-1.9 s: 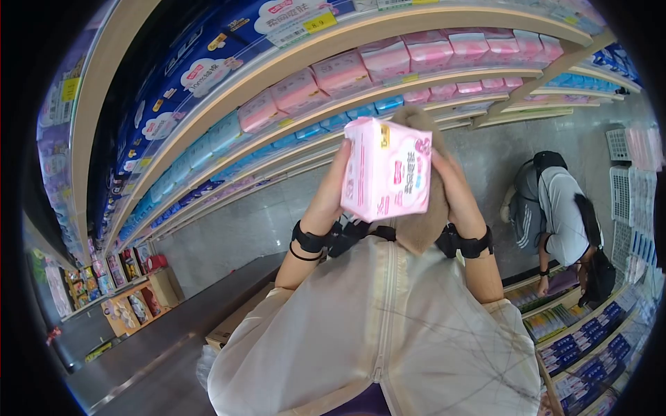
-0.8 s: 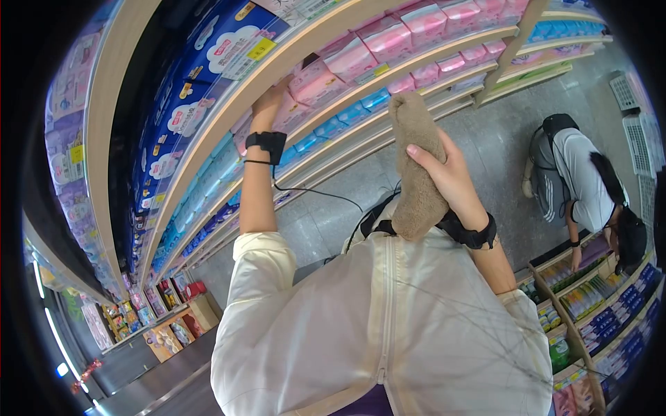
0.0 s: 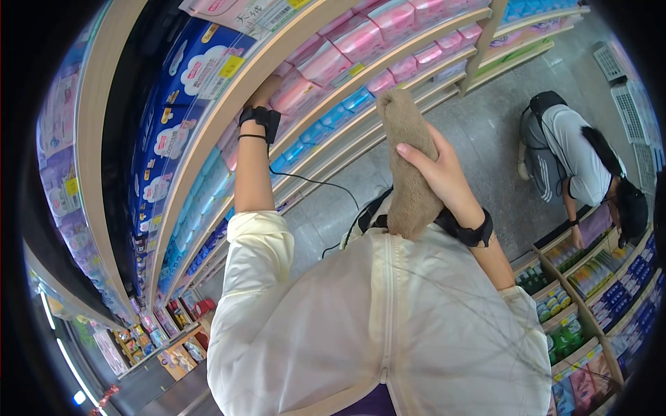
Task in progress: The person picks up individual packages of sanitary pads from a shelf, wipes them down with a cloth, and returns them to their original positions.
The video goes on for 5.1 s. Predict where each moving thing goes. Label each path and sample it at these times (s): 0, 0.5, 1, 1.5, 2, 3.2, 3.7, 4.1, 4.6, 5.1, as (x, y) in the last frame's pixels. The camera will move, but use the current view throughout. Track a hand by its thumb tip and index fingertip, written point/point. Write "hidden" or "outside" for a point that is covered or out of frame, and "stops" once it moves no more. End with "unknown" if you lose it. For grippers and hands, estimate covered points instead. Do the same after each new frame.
brown cleaning cloth: (412, 164) (417, 158) (414, 158) (378, 145) (324, 205) (314, 169) (316, 201) (345, 141) (332, 170) (330, 198)
bright pink sanitary pad pack: (325, 64) (327, 61) (325, 63) (332, 151) (319, 193) (313, 205) (291, 197) (323, 188) (316, 195) (321, 156)
left hand: (273, 74)/(269, 56) (330, 79)/(309, 48) (329, 82)/(307, 57) (305, 152)/(307, 129) (286, 178)/(315, 161) (280, 197)/(303, 180) (266, 201)/(285, 176) (285, 186)/(305, 168) (279, 184)/(300, 166) (298, 179)/(318, 165)
right hand: (401, 147)/(403, 122) (408, 143)/(410, 118) (406, 144)/(409, 120) (386, 178)/(371, 124) (362, 223)/(320, 198) (340, 198)/(309, 178) (349, 225)/(316, 207) (347, 161)/(339, 128) (358, 209)/(326, 189) (359, 226)/(330, 207)

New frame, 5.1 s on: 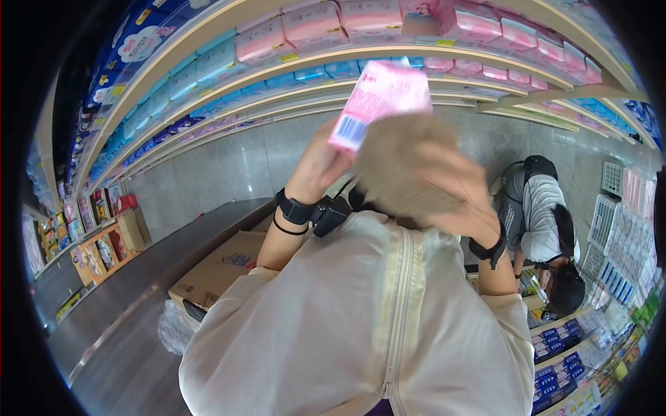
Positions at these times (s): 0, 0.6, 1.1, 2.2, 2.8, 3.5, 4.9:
brown cleaning cloth: (404, 164) (468, 174) (482, 163) (493, 172) (496, 175) (499, 180) (507, 152)
bright pink sanitary pad pack: (383, 102) (429, 120) (456, 111) (435, 18) stops
left hand: (348, 113)/(372, 109) (381, 116)/(375, 82) (445, 134)/(444, 76) (425, 30)/outside outside outside (445, 155)/(470, 117)
right hand: (416, 210)/(407, 176) (471, 157)/(469, 127) (476, 160)/(491, 131) (493, 163)/(505, 141) (497, 166)/(509, 146) (500, 172)/(512, 153) (493, 177)/(519, 143)

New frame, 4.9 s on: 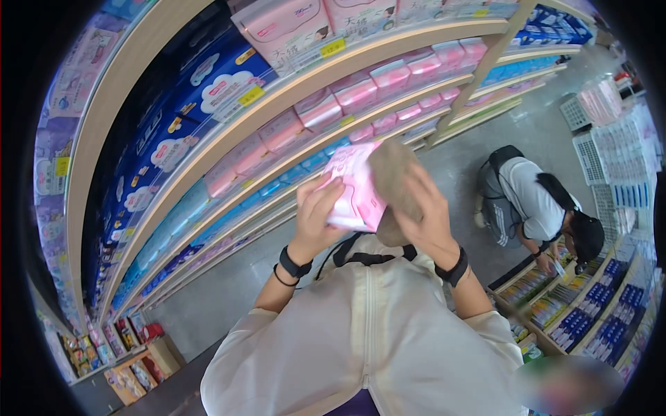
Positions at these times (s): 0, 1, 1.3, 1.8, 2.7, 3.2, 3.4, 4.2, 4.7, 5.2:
brown cleaning cloth: (395, 187) (418, 269) (406, 265) (401, 260) hidden hidden (397, 249) (420, 225) (386, 234) (388, 249)
bright pink sanitary pad pack: (354, 187) (379, 202) (353, 189) (345, 186) (421, 251) (417, 264) (380, 198) (369, 191) (390, 189) (387, 205)
left hand: (357, 216)/(345, 185) (341, 224)/(347, 166) (302, 198)/(334, 160) (326, 180)/(347, 167) (374, 272)/(404, 206) (388, 291)/(406, 198) (370, 242)/(368, 175) (344, 172)/(376, 170) (352, 183)/(387, 185) (359, 190)/(391, 188)
right hand: (398, 211)/(398, 176) (408, 267)/(428, 231) (395, 266)/(416, 228) (393, 278)/(402, 243) (366, 271)/(370, 235) (379, 266)/(369, 235) (396, 256)/(381, 233) (419, 261)/(418, 220) (391, 264)/(387, 227) (417, 267)/(396, 247)

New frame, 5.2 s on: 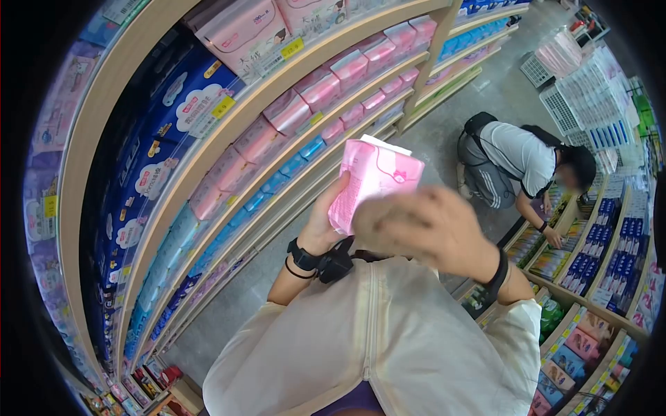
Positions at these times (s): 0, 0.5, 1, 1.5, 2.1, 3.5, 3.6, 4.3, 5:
brown cleaning cloth: (383, 220) (441, 177) (413, 188) (419, 158) (404, 152) (373, 181) (373, 183) (390, 176) (433, 152)
bright pink sanitary pad pack: (373, 182) (389, 186) (369, 187) (374, 173) (349, 180) (245, 133) (250, 124) hidden hidden
bright pink sanitary pad pack: (318, 88) (318, 88) (318, 88) (318, 88) (318, 88) (318, 88) (318, 88) (318, 88) (339, 94)
left hand: (343, 172)/(373, 166) (352, 174)/(379, 166) (339, 167)/(365, 161) (339, 155)/(368, 153) (312, 163)/(347, 156) (249, 137)/(222, 127) (258, 123)/(237, 110) (285, 97)/(273, 81) (341, 113)/(331, 83)
right hand: (415, 233)/(391, 215) (434, 198)/(437, 160) (413, 214)/(404, 186) (412, 181)/(419, 148) (401, 172)/(403, 142) (379, 195)/(377, 167) (379, 196)/(377, 169) (396, 191)/(396, 166) (438, 167)/(436, 142)

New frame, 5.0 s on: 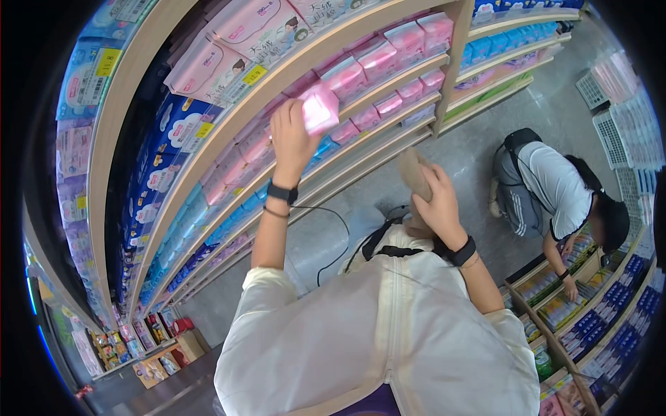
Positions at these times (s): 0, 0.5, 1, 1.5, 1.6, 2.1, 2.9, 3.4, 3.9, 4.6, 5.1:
brown cleaning cloth: (415, 179) (418, 149) (391, 160) (401, 139) (437, 116) (387, 175) (455, 183) (427, 167) (447, 148) (439, 212) (433, 188)
bright pink sanitary pad pack: (318, 109) (372, 154) (396, 117) (381, 106) (374, 113) (397, 102) (400, 143) (367, 163) (399, 175) (400, 156) (319, 110)
left hand: (320, 128)/(304, 101) (372, 172)/(350, 138) (381, 162)/(364, 119) (379, 142)/(369, 123) (363, 128)/(366, 115) (356, 114)/(400, 111) (365, 153)/(390, 132) (333, 171)/(363, 154) (366, 207)/(389, 130) (382, 188)/(364, 124) (318, 128)/(304, 94)
right hand: (419, 195)/(420, 167) (417, 177)/(411, 138) (415, 185)/(395, 142) (404, 168)/(393, 133) (423, 151)/(418, 113) (407, 190)/(383, 177) (458, 190)/(461, 150) (418, 197)/(420, 156) (448, 170)/(448, 126) (432, 177)/(435, 141) (430, 164)/(436, 147)

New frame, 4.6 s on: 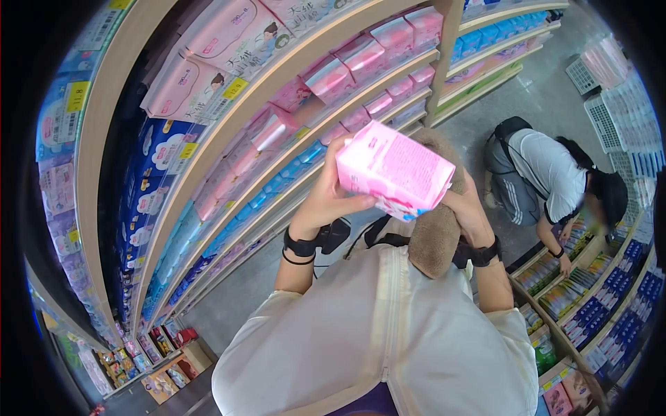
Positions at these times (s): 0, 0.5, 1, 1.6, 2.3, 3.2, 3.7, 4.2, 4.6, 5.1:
brown cleaning cloth: (437, 220) (429, 193) (429, 200) (427, 201) (430, 200) (428, 178) (415, 189) (417, 187) (445, 161) (379, 234)
bright pink sanitary pad pack: (395, 171) (306, 121) (303, 105) (299, 108) stops
bright pink sanitary pad pack: hidden hidden hidden hidden (281, 92) (380, 173) (401, 167) (387, 149) (384, 150) (389, 144)
left hand: (377, 203)/(354, 134) (306, 138)/(289, 104) (305, 113)/(289, 86) unknown
right hand: (428, 186)/(429, 146) (425, 170)/(430, 150) (425, 177)/(433, 155) (424, 178)/(431, 156) (427, 177)/(435, 156) (426, 192)/(426, 156) (419, 220)/(419, 184) (422, 208)/(417, 178) (436, 184)/(440, 157) (396, 249)/(385, 231)

